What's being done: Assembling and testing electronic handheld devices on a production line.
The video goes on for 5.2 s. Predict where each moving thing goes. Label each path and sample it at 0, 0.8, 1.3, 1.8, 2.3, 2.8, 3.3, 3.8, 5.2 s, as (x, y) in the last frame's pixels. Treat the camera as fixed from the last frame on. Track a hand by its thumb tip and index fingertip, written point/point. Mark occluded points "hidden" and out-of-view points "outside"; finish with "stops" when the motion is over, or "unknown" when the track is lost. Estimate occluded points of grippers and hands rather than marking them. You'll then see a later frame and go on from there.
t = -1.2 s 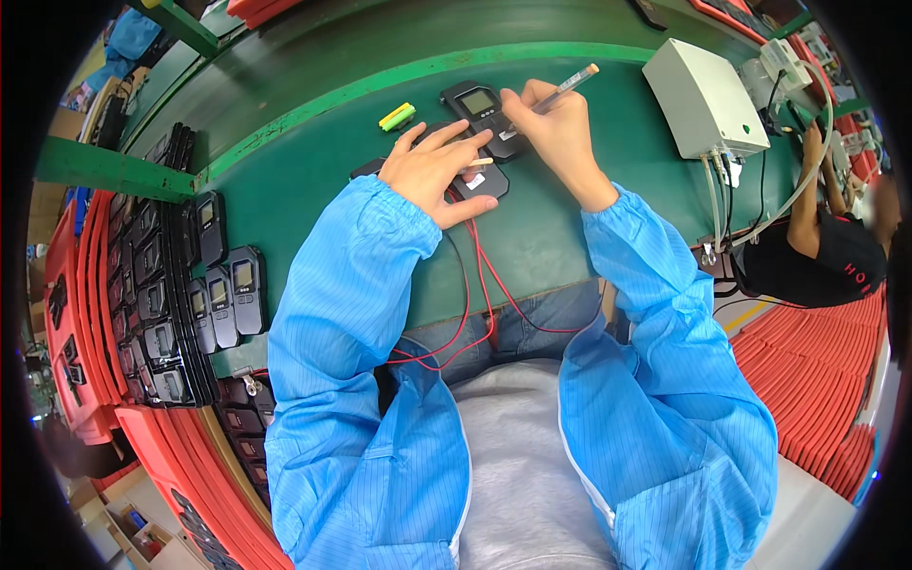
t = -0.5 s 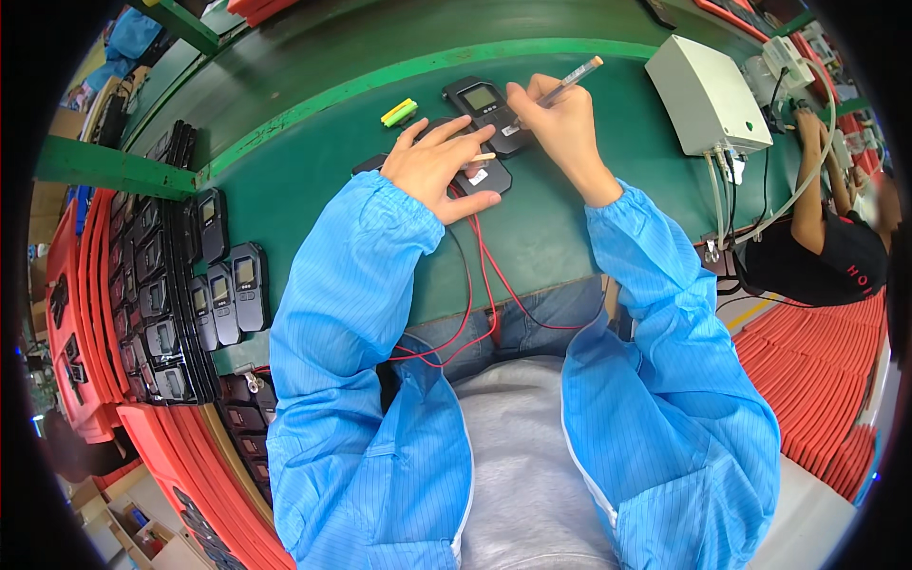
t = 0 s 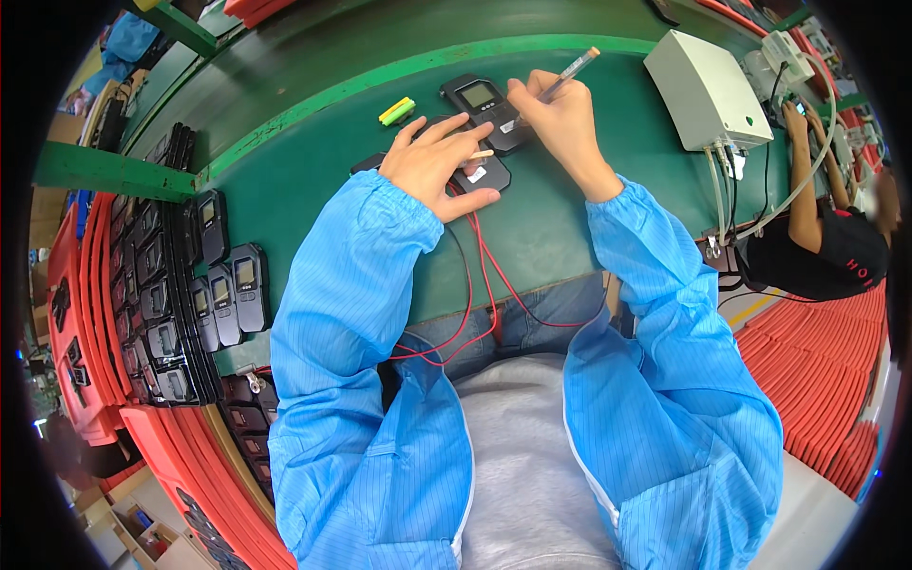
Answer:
beige pen: (560, 81) (563, 81) (564, 81) (573, 93) (543, 110) (556, 133) (642, 90) (642, 110) (642, 110)
black handheld device with white label: (487, 110) (487, 110) (487, 110) (487, 110) (487, 110) (487, 110) (487, 110) (487, 110) (425, 89)
black handheld device with white label: (480, 171) (480, 171) (480, 171) (480, 171) (480, 171) (480, 171) (480, 171) (439, 141) (388, 101)
left hand: (488, 194)/(492, 128) (488, 195)/(492, 130) (489, 195)/(491, 130) (482, 166)/(486, 128) (481, 161)/(483, 135) (500, 190)/(500, 141) (493, 206)/(459, 105) (473, 170)/(428, 84) (403, 89)/(373, 81)
right hand: (509, 86)/(530, 112) (511, 83)/(531, 110) (512, 83)/(532, 109) (556, 56)/(521, 105) (516, 80)/(487, 132) (519, 101)/(485, 105) (643, 97)/(646, 82) (524, 116)/(521, 71) (436, 121)/(444, 71)

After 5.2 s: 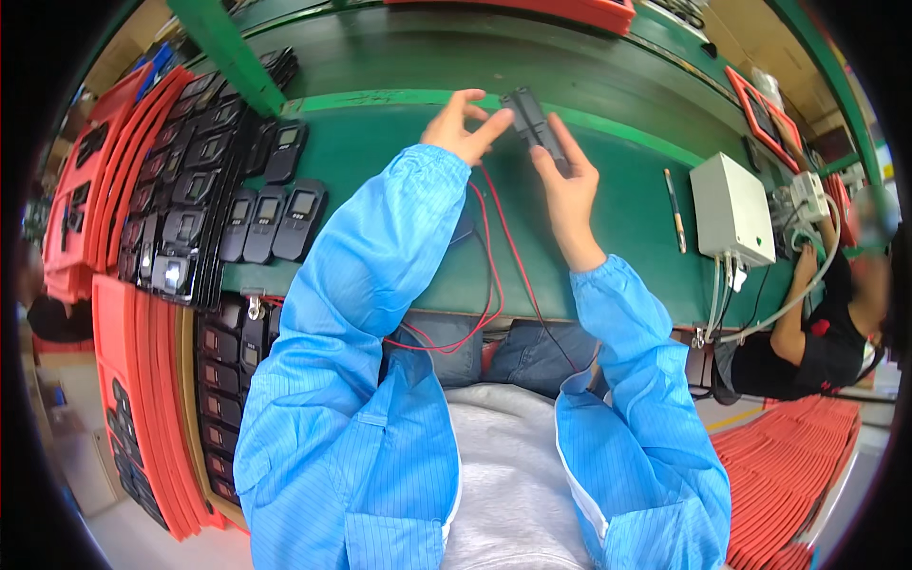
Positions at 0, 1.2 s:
black handheld device with white label: (539, 128) (80, 402)
black handheld device with white label: (519, 123) (98, 396)
left hand: (507, 120)/(478, 103) (89, 388)/(85, 409)
right hand: (520, 157)/(539, 121) (476, 159)/(481, 124)

